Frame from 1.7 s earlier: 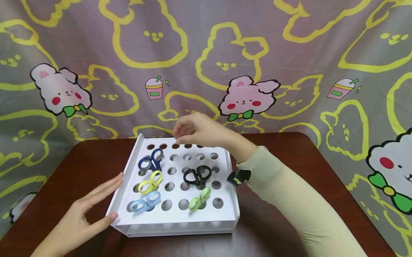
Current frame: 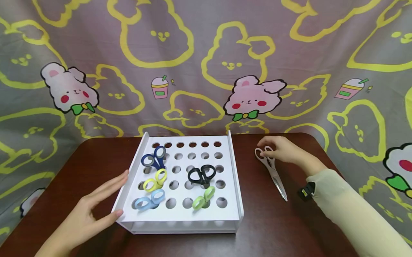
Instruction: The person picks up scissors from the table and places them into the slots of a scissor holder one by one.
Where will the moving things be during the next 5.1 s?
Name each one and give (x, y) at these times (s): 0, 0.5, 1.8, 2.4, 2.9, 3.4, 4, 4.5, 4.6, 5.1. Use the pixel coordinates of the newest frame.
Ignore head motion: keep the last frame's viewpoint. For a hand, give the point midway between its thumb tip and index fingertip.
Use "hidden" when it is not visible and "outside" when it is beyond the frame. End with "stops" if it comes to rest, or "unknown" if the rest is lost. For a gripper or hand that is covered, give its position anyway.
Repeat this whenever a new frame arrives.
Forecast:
large pale pink scissors: (272, 169) (271, 170) (276, 172) (277, 172) (278, 171) (279, 170) (281, 168) (281, 165) (280, 164) (275, 156)
right hand: (259, 151) (261, 152) (262, 161) (265, 156) (269, 153) (270, 150) (272, 149) (273, 143) (273, 141) (272, 131)

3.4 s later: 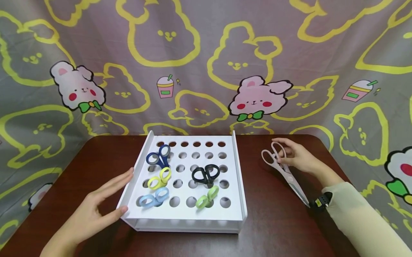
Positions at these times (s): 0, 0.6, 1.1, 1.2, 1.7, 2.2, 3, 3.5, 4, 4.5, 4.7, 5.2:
large pale pink scissors: (284, 171) (285, 169) (286, 167) (285, 165) (280, 158) (269, 149) (255, 135) (245, 128) (228, 132) (216, 142) (214, 146) (208, 156)
right hand: (275, 152) (277, 150) (278, 144) (278, 142) (277, 132) (278, 118) (269, 100) (263, 96) (244, 103) (229, 113) (226, 118) (215, 134)

